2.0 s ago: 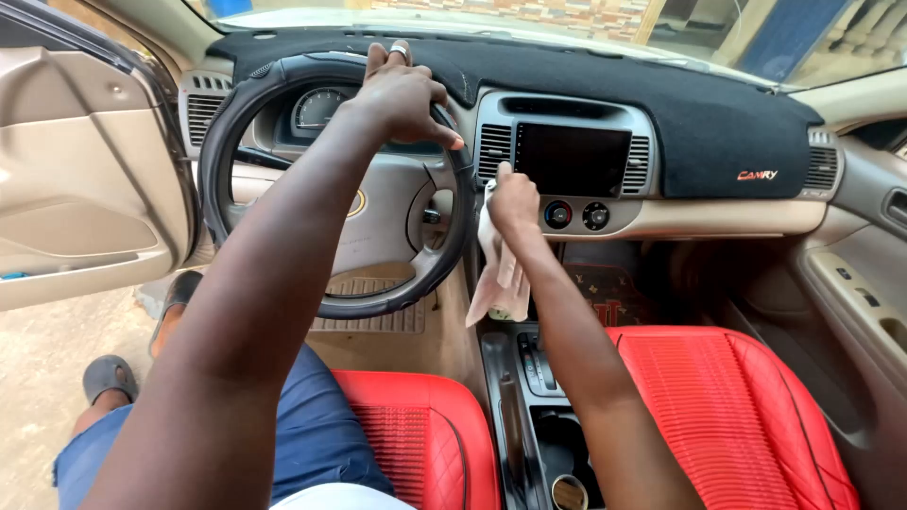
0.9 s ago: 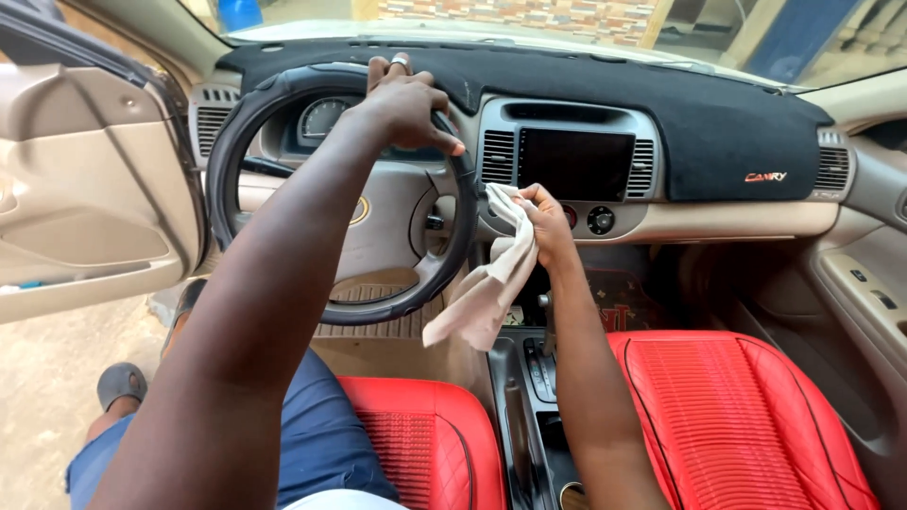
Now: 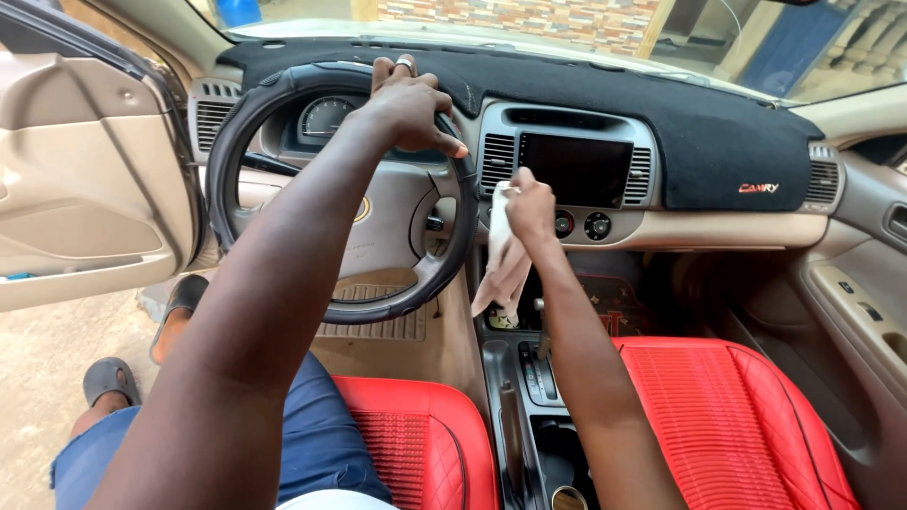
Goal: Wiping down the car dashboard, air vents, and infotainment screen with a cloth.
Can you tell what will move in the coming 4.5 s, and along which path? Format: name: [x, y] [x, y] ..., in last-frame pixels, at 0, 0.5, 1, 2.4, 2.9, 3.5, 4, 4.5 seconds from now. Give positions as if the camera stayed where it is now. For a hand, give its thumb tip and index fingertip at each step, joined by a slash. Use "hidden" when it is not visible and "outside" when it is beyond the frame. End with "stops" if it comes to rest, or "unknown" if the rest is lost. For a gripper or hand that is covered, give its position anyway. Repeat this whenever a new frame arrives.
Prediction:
off-white cleaning cloth: [502, 258] [499, 265] [505, 264] [502, 252] [503, 263] [495, 256] [504, 263] [492, 239]
right hand: [508, 186]/[513, 184] [508, 187]/[513, 185] [507, 185]/[510, 181] [512, 179]/[517, 176] [500, 184]/[504, 178] [491, 183]/[494, 177] [507, 179]/[512, 175] [499, 171]/[505, 171]

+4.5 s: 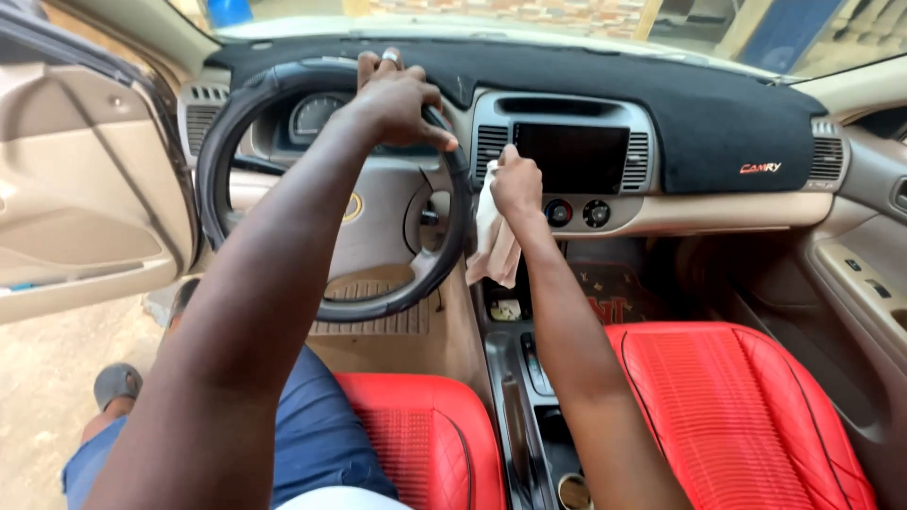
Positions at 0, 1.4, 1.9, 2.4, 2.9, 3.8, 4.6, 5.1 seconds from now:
off-white cleaning cloth: [492, 234] [498, 251] [501, 241] [502, 241] [493, 244] [494, 243] [507, 243] [494, 237]
right hand: [496, 164]/[502, 164] [494, 164]/[499, 159] [502, 159]/[505, 154] [505, 159]/[508, 158] [497, 160]/[499, 157] [490, 153]/[495, 149] [503, 144]/[510, 141] [483, 148]/[486, 144]

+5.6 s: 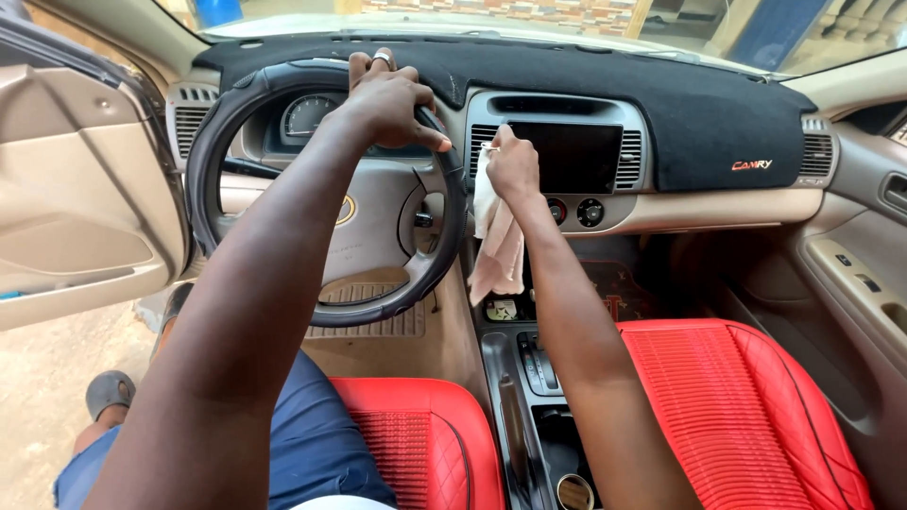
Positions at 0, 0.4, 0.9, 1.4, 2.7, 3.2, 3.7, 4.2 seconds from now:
right hand: [491, 148]/[498, 143] [488, 140]/[492, 138] [497, 136]/[505, 134] [502, 134]/[509, 128] [499, 137]/[506, 129] [490, 124]/[498, 118] [487, 130]/[491, 123] [504, 117]/[508, 114]

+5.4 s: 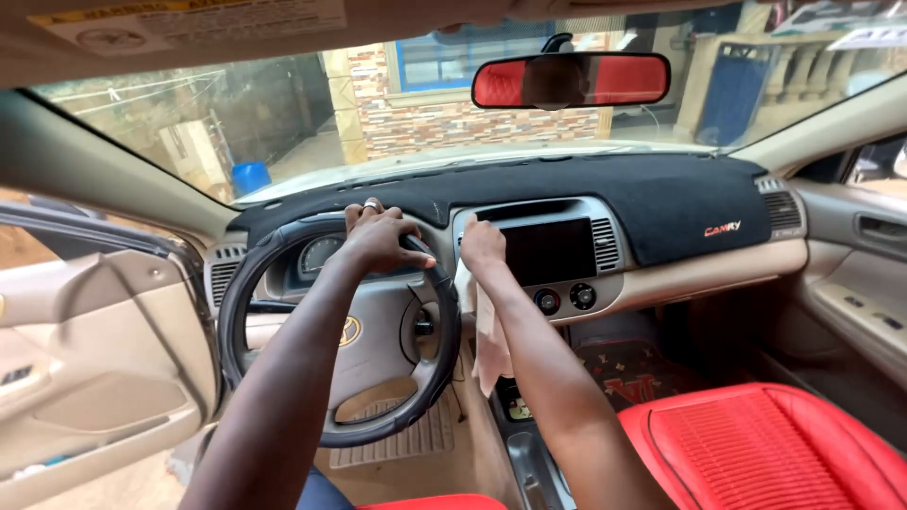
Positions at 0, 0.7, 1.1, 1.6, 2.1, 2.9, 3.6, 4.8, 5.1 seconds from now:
off-white cleaning cloth: [486, 326] [488, 322] [478, 322] [485, 324] [483, 332] [475, 347] [478, 345] [485, 348] [475, 354]
right hand: [469, 225]/[473, 228] [466, 236]/[470, 233] [465, 239]/[469, 233] [472, 239]/[473, 237] [466, 243]/[466, 237] [460, 258]/[464, 250] [468, 259]/[472, 257] [473, 268]/[481, 266] [463, 277]/[467, 273]

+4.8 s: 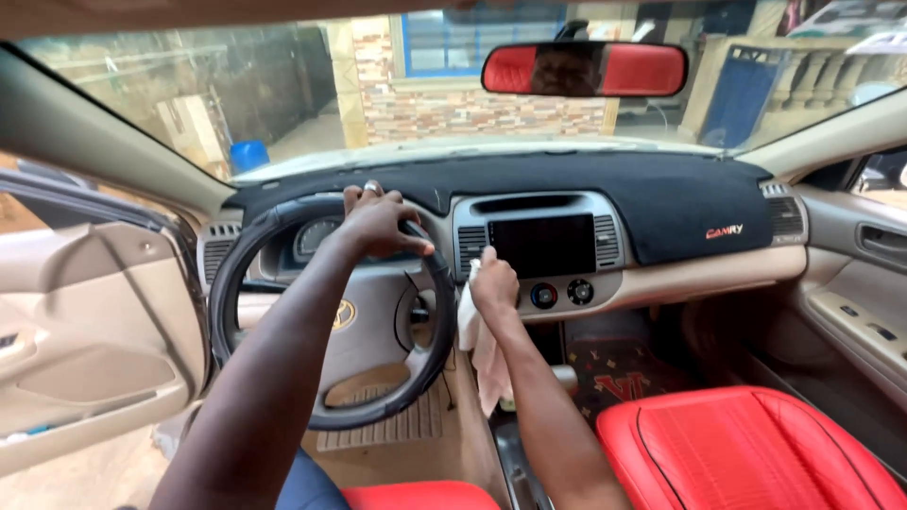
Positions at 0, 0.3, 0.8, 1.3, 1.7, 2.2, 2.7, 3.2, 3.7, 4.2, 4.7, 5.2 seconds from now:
off-white cleaning cloth: [485, 344] [474, 349] [482, 362] [484, 357] [493, 352] [505, 317] [510, 364] [481, 317] [539, 378] [569, 385] stops
left hand: [432, 259]/[418, 233] [434, 255]/[420, 226] [432, 258]/[416, 228] [434, 260]/[416, 228] [433, 262]/[416, 230] [436, 261]/[417, 229] [431, 260]/[413, 229] [431, 260]/[413, 227] [440, 258]/[409, 218] [470, 295]/[473, 283] [476, 295]/[471, 260] [476, 298]/[471, 278]
right hand: [478, 262]/[486, 261] [467, 271]/[471, 267] [477, 269]/[479, 265] [481, 266]/[485, 266] [485, 280]/[490, 276] [486, 232]/[492, 228] [492, 271]/[498, 265] [472, 267]/[478, 256] [533, 288]/[523, 282] [569, 299]/[554, 284] [574, 291]/[559, 281] [570, 288]/[555, 281]

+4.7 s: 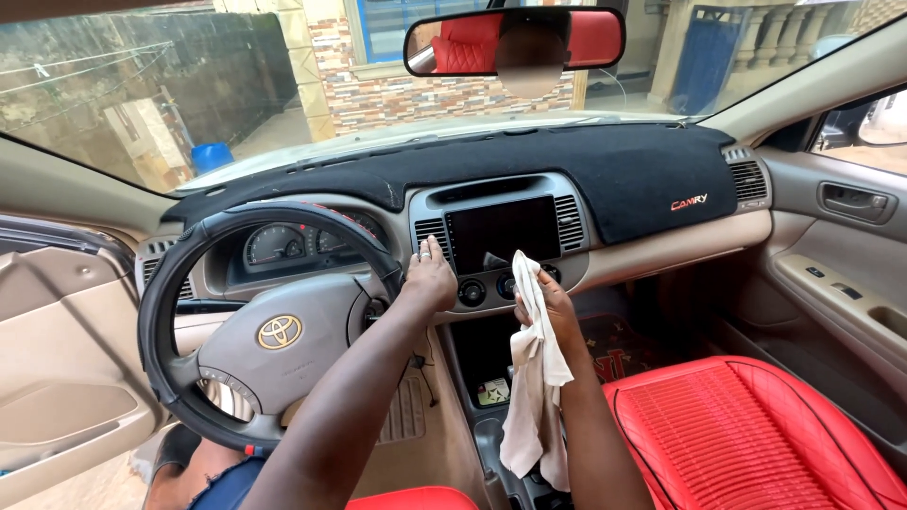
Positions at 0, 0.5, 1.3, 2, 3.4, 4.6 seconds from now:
off-white cleaning cloth: [536, 368] [531, 366] [514, 373] [436, 312] [425, 340] [424, 350]
left hand: [439, 285]/[433, 249] [440, 289]/[435, 268] [428, 279]/[409, 272] [378, 231]/[353, 212] stops
right hand: [535, 276]/[520, 266] [531, 273]/[516, 267] [513, 275]/[503, 274] [431, 236]/[434, 231] [433, 261]/[434, 256] [423, 273]/[423, 267]

